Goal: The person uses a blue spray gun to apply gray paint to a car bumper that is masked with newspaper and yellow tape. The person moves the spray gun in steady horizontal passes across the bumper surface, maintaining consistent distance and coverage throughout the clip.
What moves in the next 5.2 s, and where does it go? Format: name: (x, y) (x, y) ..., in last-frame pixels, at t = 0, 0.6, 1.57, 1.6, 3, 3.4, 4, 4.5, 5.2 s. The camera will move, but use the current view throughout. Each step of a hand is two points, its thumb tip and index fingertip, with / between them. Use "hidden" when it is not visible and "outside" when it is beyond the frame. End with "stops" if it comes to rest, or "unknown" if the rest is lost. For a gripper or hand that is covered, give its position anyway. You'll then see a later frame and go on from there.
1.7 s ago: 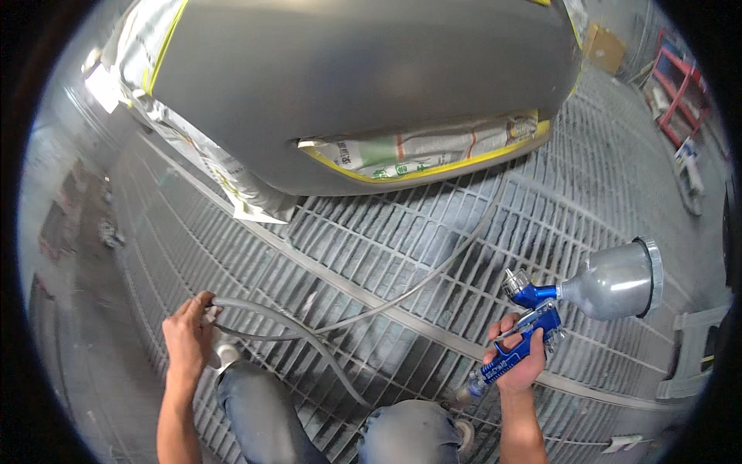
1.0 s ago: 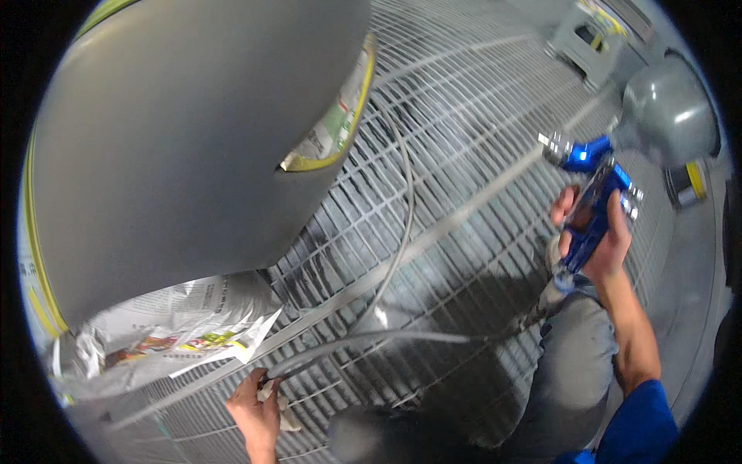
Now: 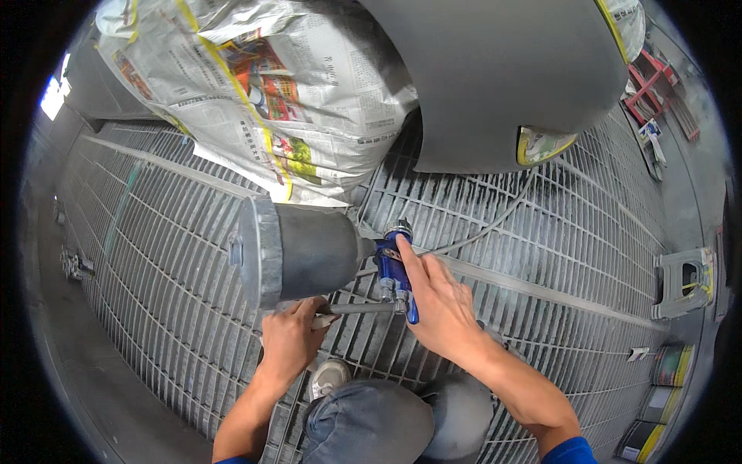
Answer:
blue spray gun with gray cup: (373, 249) (351, 198) (345, 199) (346, 199) (459, 271) (501, 247) (466, 258) (508, 276) (514, 268)
gray air hose: (348, 309) (320, 298) (306, 298) (307, 298) (273, 256) (291, 230) (269, 243) (284, 244) (304, 277)
small beige cloth: (322, 321) (285, 313) (271, 322) (271, 322) (217, 288) (224, 283) (216, 279) (222, 289) (224, 327)
left hand: (326, 319)/(321, 304) (296, 308)/(289, 293) (282, 305)/(272, 290) (282, 304)/(273, 290) (240, 235)/(222, 216) (242, 223)/(228, 228) (237, 227)/(219, 209) (230, 237)/(219, 229) (231, 294)/(221, 276)
right hand: (416, 303)/(407, 235) (384, 263)/(392, 194) (365, 262)/(381, 200) (365, 263)/(381, 203) (456, 288)/(443, 281) (497, 262)/(479, 253) (465, 277)/(448, 271) (502, 289)/(488, 282) (493, 289)/(481, 277)

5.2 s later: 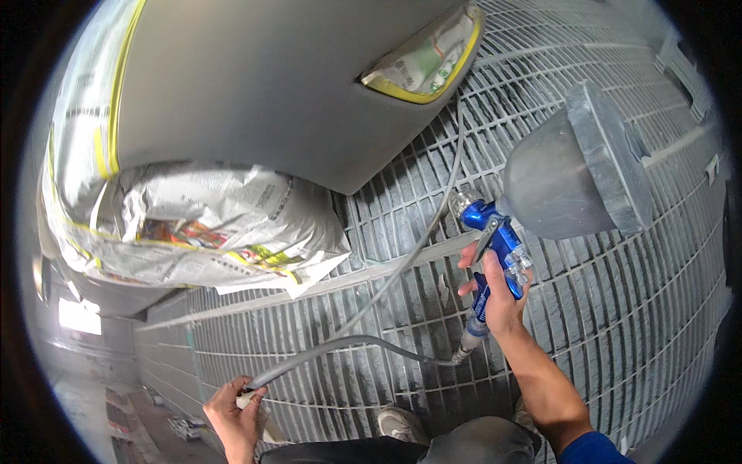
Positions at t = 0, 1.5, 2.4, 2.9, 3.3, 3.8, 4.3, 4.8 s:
blue spray gun with gray cup: (496, 216) (503, 205) (468, 257) (536, 182) (453, 251) (456, 250) (531, 161) (508, 176)
gray air hose: (313, 351) (312, 351) (322, 368) (303, 329) (308, 361) (296, 351) (285, 309) (294, 319)
small beige cloth: (264, 420) (268, 427) (267, 428) (264, 431) (260, 429) (245, 408) hidden hidden
left hand: (258, 394)/(244, 384) (269, 399)/(252, 389) (267, 401)/(250, 392) (260, 399)/(244, 392) (258, 395)/(241, 385) (237, 370)/(220, 361) (236, 364)/(220, 357) (241, 355)/(226, 347)
right hand: (484, 257)/(467, 252) (500, 244)/(483, 242) (471, 287)/(457, 281) (522, 213)/(506, 214) (457, 272)/(442, 274) (464, 270)/(449, 276) (531, 180)/(510, 184) (513, 198)/(490, 204)

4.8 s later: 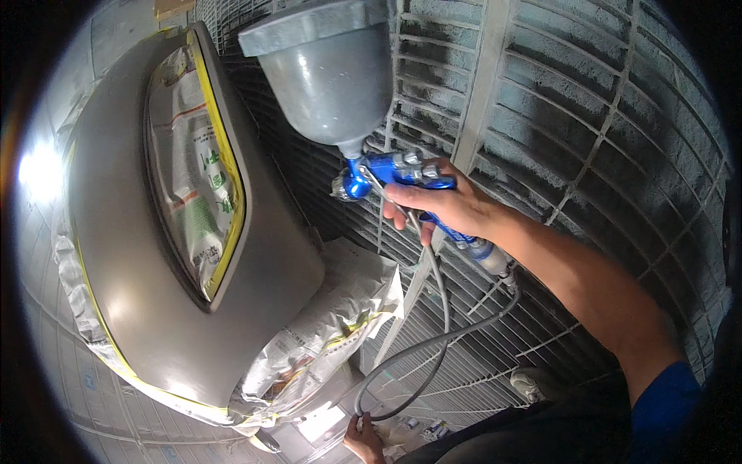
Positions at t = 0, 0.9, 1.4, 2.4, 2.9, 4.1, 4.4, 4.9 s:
blue spray gun with gray cup: (359, 162) (408, 229) (376, 250) (337, 337) (316, 318) (322, 279) (384, 331) (344, 245)
gray air hose: (392, 360) (403, 373) (395, 386) (392, 404) (398, 402) (399, 389) (411, 408) (397, 387)
small beige cloth: hidden (398, 432) (396, 445) (396, 453) (397, 455) stops
left hand: (366, 414)/(358, 413) (367, 415)/(358, 412) (376, 428)/(367, 428) (386, 436)/(375, 434) (387, 437)/(375, 435) stops
right hand: (384, 193)/(388, 206) (429, 270)/(422, 271) (408, 305)/(406, 282) (374, 366)/(377, 347) (351, 352)/(369, 333) (371, 316)/(377, 303) (407, 360)/(408, 348) (384, 284)/(390, 280)

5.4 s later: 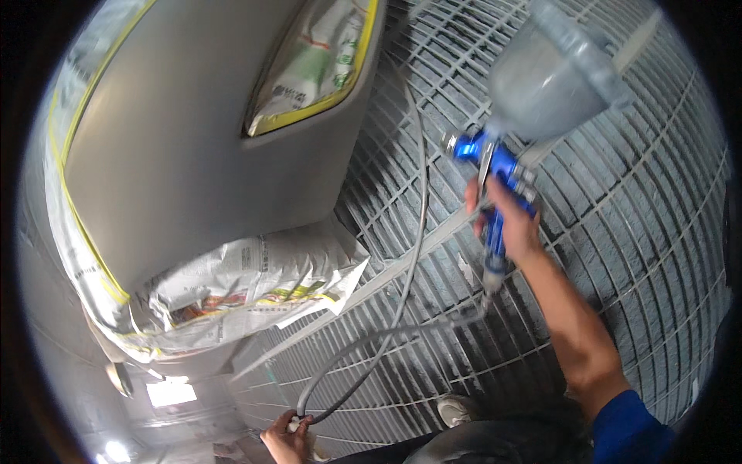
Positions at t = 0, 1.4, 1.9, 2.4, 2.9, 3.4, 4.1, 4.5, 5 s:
blue spray gun with gray cup: (492, 142) (430, 262) (514, 219) (525, 243) (536, 224) (507, 227) (532, 256) (543, 251) (582, 233)
gray air hose: (342, 353) (341, 389) (347, 373) (359, 382) (355, 372) (375, 391) (385, 376) (386, 371) (391, 365)
small beige cloth: (313, 447) hidden hidden (318, 409) (338, 410) (370, 423) (361, 404) (357, 396) (354, 395)
left hand: (304, 417)/(293, 410) (297, 400)/(280, 395) (294, 399)/(284, 393) (315, 405)/(305, 396) (327, 393)/(312, 387) (357, 407)/(341, 404) (361, 401)/(346, 394) (359, 400)/(347, 386) (350, 401)/(339, 382)
right hand: (489, 181)/(471, 192) (450, 282)/(433, 289) (523, 249)/(500, 246) (530, 287)/(503, 277) (539, 287)/(518, 263) (535, 289)/(507, 278) (537, 317)/(512, 291) (553, 311)/(524, 281) (587, 284)/(554, 262)

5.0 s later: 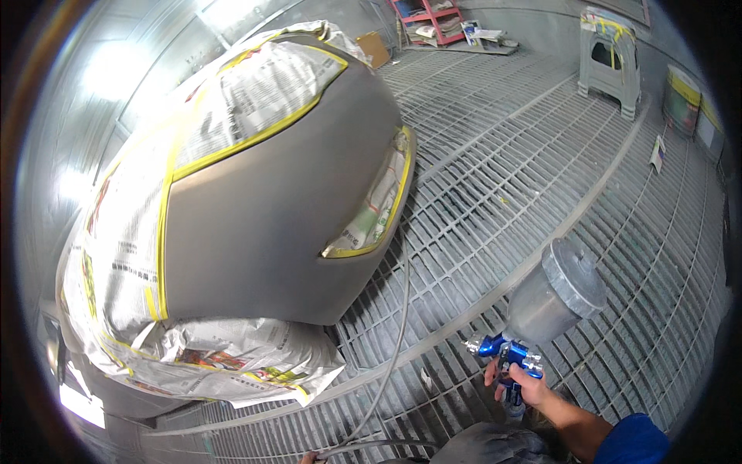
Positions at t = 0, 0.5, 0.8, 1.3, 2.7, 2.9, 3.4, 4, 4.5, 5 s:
blue spray gun with gray cup: (508, 342) (510, 349) (513, 335) (519, 327) (518, 333) (515, 337) (502, 338) (491, 292) (461, 308) (433, 319)
gray air hose: (362, 444) (366, 443) (365, 441) (369, 442) (361, 450) (366, 447) (361, 461) (340, 440) (334, 455) (344, 460)
small beige cloth: outside (326, 462) (325, 460) (333, 463) outside outside outside outside outside outside
left hand: outside/(314, 453) (328, 462)/(320, 447) (326, 462)/(318, 447) outside/(325, 452) outside/(323, 457) outside/(325, 453) outside outside outside outside
right hand: (511, 367)/(492, 361) (514, 369)/(498, 364) (520, 360)/(502, 358) (528, 351)/(508, 354) (527, 358)/(502, 373) (525, 359)/(509, 376) (514, 356)/(490, 361) (495, 315)/(476, 320) (467, 332)/(451, 337) (446, 339)/(438, 347)

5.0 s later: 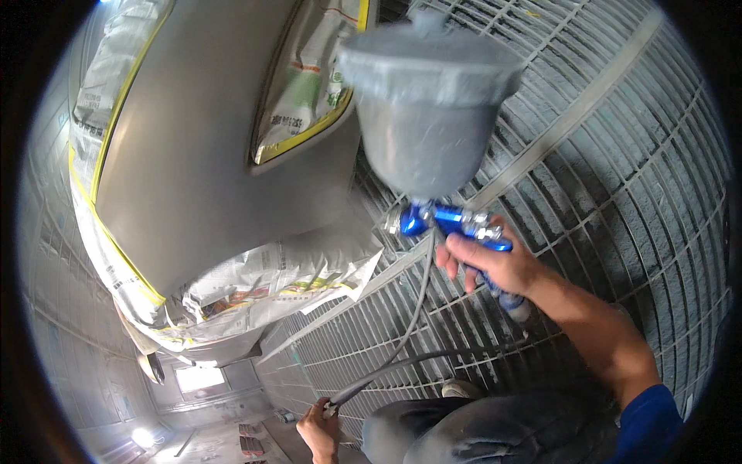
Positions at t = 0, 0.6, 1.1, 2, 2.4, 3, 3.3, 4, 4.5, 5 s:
blue spray gun with gray cup: (427, 209) (454, 217) (475, 106) (477, 67) (488, 201) (413, 241) (340, 277) (420, 107) outside outside
gray air hose: (380, 371) (374, 370) (352, 328) (348, 311) (384, 358) (363, 356) (352, 351) (374, 312) (410, 260) (429, 288)
small beige cloth: (345, 434) (339, 424) hidden hidden hidden (338, 397) (329, 383) (326, 346) (365, 352) (389, 388)
left hand: (335, 410)/(326, 401) (328, 398)/(320, 389) (316, 396)/(306, 390) (314, 388)/(305, 380) (338, 385)/(331, 379) (326, 380)/(318, 375) (319, 365)/(313, 357) (330, 342)/(322, 329) (368, 347)/(353, 339) (366, 376)/(343, 360)
right hand: (447, 244)/(442, 253) (477, 242)/(469, 249) (481, 137)/(466, 151) (480, 87)/(465, 103) (501, 226)/(485, 232) (419, 289)/(419, 280) (352, 316)/(363, 301) (434, 169)/(424, 165) outside outside

